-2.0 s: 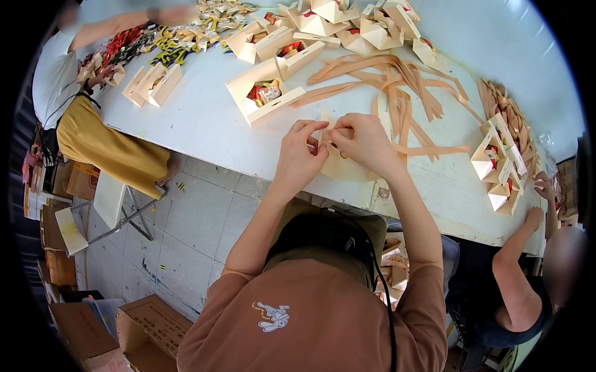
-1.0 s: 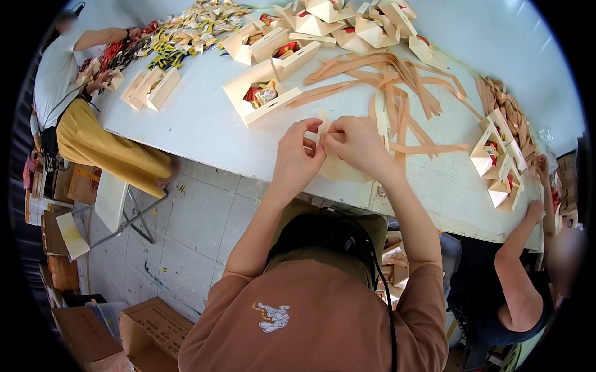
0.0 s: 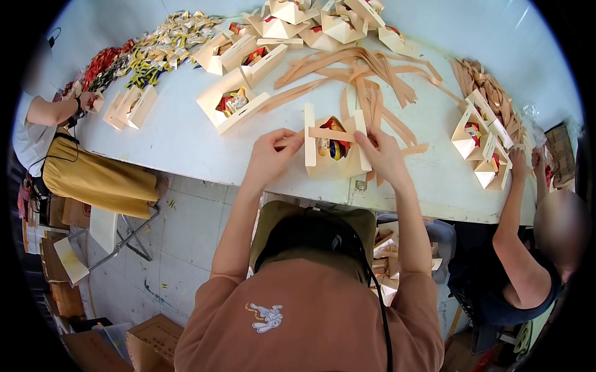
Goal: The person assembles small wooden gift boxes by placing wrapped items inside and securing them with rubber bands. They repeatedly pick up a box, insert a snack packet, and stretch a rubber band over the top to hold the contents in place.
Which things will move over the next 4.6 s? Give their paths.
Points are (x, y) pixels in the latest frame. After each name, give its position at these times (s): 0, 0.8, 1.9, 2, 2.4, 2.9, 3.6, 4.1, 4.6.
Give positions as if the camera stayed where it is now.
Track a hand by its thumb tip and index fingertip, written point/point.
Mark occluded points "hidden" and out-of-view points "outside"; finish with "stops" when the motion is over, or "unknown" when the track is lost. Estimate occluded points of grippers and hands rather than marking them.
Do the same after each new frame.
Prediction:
cream folding gift box with snacks: (335, 146) (333, 155) (338, 162) (340, 160) (347, 157) (347, 155) (342, 159) (342, 160) (342, 168)
tan ribbon: (333, 136) (333, 132) (366, 143) (369, 122) (345, 155) (337, 151) (344, 153) (345, 155) (357, 148)
left hand: (296, 140)/(294, 143) (324, 99)/(329, 96) (362, 139)/(349, 141) (351, 131)/(339, 134) (324, 158)/(323, 147) (331, 160)/(335, 140) (327, 160)/(331, 149) (321, 169)/(321, 171) (343, 155)/(348, 142)
right hand: (355, 134)/(365, 145) (379, 103)/(384, 110) (364, 108)/(351, 112) (380, 106)/(368, 110) (347, 180)/(373, 140) (328, 185)/(352, 149) (356, 169)/(359, 142) (365, 167)/(366, 159) (376, 142)/(374, 138)

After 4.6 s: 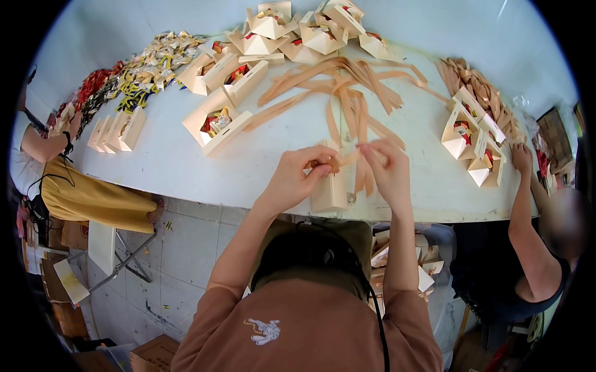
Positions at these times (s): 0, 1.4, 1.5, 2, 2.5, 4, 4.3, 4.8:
cream folding gift box with snacks: (329, 181) (333, 184) (332, 187) (410, 259) hidden hidden hidden hidden
tan ribbon: (342, 160) (335, 175) (333, 177) (412, 264) hidden hidden hidden hidden
cream folding gift box with snacks: (216, 122) (216, 122) (216, 122) (216, 122) (222, 134) (268, 161) (268, 158) (272, 169)
tan ribbon: (361, 139) (361, 139) (361, 139) (361, 139) (361, 139) (353, 162) (353, 157) (302, 159)
left hand: (328, 168)/(333, 154) (334, 178)/(314, 168) (330, 178)/(309, 168) (351, 233)/(354, 212) (238, 161)/(236, 151) (289, 175)/(290, 165) (299, 178)/(296, 174) (289, 157)/(285, 161)
right hand: (361, 152)/(359, 148) (337, 179)/(343, 176) (340, 176)/(344, 175) (434, 254)/(439, 247) (349, 190)/(342, 174) (308, 170)/(312, 162) (309, 167)/(313, 155) (316, 155)/(317, 159)

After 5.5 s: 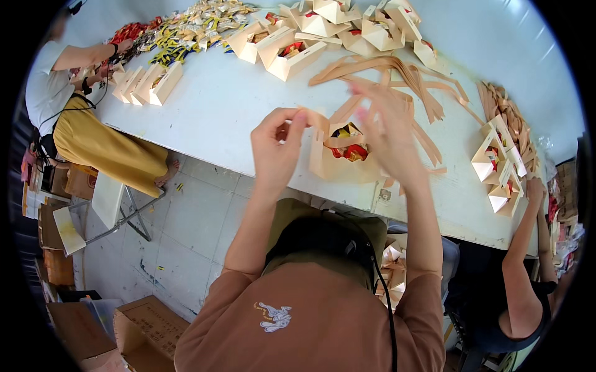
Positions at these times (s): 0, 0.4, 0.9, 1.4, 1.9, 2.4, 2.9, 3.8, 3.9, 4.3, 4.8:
cream folding gift box with snacks: (346, 149) (344, 150) (348, 153) (349, 153) (349, 154) (345, 149) (348, 150) (346, 158) (348, 158) (341, 158) (342, 162)
tan ribbon: (343, 141) (323, 122) (325, 136) (323, 134) (323, 135) (313, 140) (349, 145) (342, 155) stops
left hand: (302, 115)/(305, 118) (320, 138)/(318, 123) (317, 150)/(321, 130) (320, 152)/(322, 131) (320, 153)/(322, 131) (287, 141)/(291, 129) (308, 135)/(311, 139) (311, 142)/(313, 151) (316, 146)/(317, 154) (292, 148)/(290, 154) (252, 154)/(247, 152)
right hand: (360, 106)/(357, 91) (333, 118)/(341, 127) (334, 135)/(341, 141) (327, 132)/(333, 137) (327, 137)/(332, 141) (343, 125)/(364, 105) (383, 144)/(387, 146) (359, 161)/(360, 158) (357, 157)/(358, 153) (382, 149)/(381, 138) (418, 155)/(414, 144)

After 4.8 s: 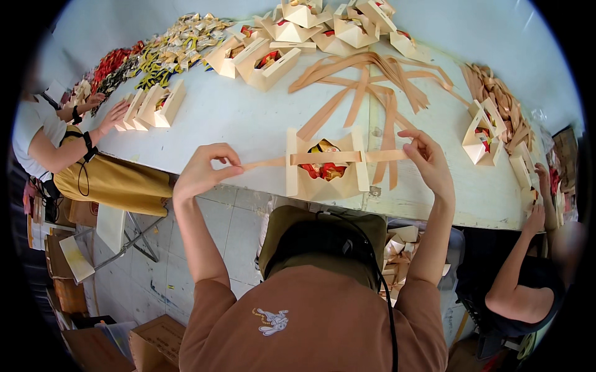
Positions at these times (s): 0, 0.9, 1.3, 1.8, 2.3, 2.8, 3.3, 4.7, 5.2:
cream folding gift box with snacks: (326, 165) (327, 175) (328, 176) (331, 175) (343, 164) (344, 159) (340, 158) (337, 158) (335, 159)
tan ribbon: (326, 158) (346, 142) (336, 128) (357, 122) (342, 157) stops
left hand: (240, 168)/(235, 166) (349, 128)/(347, 137) (338, 119)/(342, 132) (344, 143)/(340, 140) (326, 168)/(320, 151) (335, 165)/(331, 147) (340, 167)/(338, 150) (314, 167)/(316, 162) (316, 166)/(315, 169)
right hand: (404, 148)/(399, 137) (344, 104)/(350, 79) (336, 142)/(336, 134) (371, 95)/(355, 100) (344, 195)/(369, 142) (331, 191)/(352, 152) (325, 201)/(344, 155) (360, 167)/(362, 154) (359, 158)/(362, 153)

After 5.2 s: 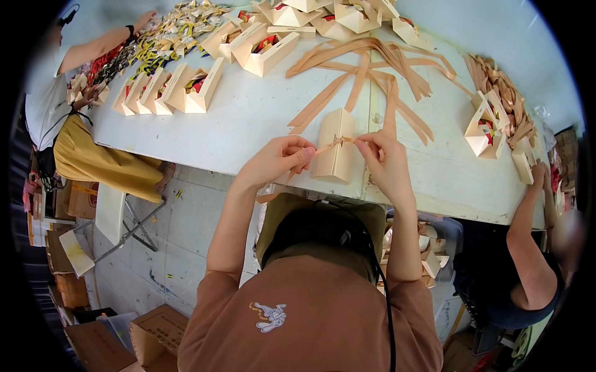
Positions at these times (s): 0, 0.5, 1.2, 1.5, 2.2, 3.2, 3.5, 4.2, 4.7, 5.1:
cream folding gift box with snacks: (334, 146) (332, 151) (333, 148) (328, 149) (331, 157) (320, 152) (328, 158) (333, 156) (343, 166) (432, 241)
tan ribbon: (338, 141) (342, 137) (335, 144) (335, 146) (332, 148) (322, 150) (332, 153) (339, 146) (347, 157) (422, 249)
left hand: (314, 153)/(313, 156) (328, 143)/(339, 129) (325, 161)/(317, 165) (330, 168)/(327, 174) (335, 138)/(340, 141) (321, 142)/(305, 135) (329, 154)/(314, 149) (332, 149)/(313, 150) (322, 152)/(304, 147) (372, 238)/(381, 214)
right hand: (359, 146)/(362, 141) (360, 130)/(361, 129) (356, 128)/(355, 127) (351, 130)/(350, 128) (348, 126)/(349, 123) (331, 162)/(329, 158) (340, 156)/(340, 153) (341, 156)/(347, 156) (364, 151)/(369, 156) (449, 255)/(449, 260)

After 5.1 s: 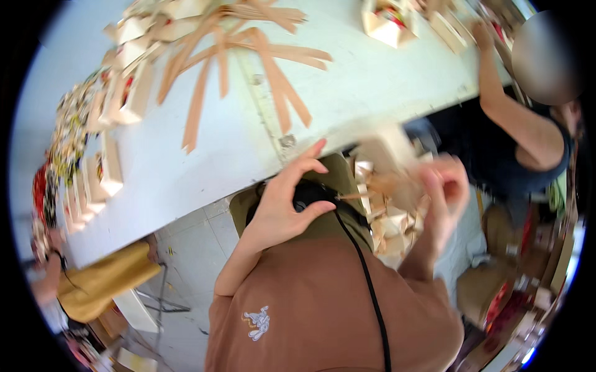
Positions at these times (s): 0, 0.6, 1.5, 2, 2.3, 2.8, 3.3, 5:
cream folding gift box with snacks: (102, 167) (106, 168) (174, 142) (174, 142) (174, 142) (168, 142) (171, 142) (185, 157)
tan ribbon: hidden hidden (263, 75) (395, 53) (471, 133) (310, 153) (202, 140) (220, 112)
left hand: (325, 201)/(318, 173) (126, 163)/(121, 159) (274, 104)/(262, 81) (283, 73)/(282, 63) (272, 70)/(259, 44) (195, 149)/(189, 146) (193, 149)/(190, 146) (144, 173)/(144, 169)
right hand: (421, 172)/(425, 178) (230, 127)/(211, 119) (272, 89)/(273, 87) (489, 54)/(482, 71) (544, 119)/(533, 115) (205, 133)/(210, 138) (203, 133)/(207, 134) (145, 155)/(159, 152)

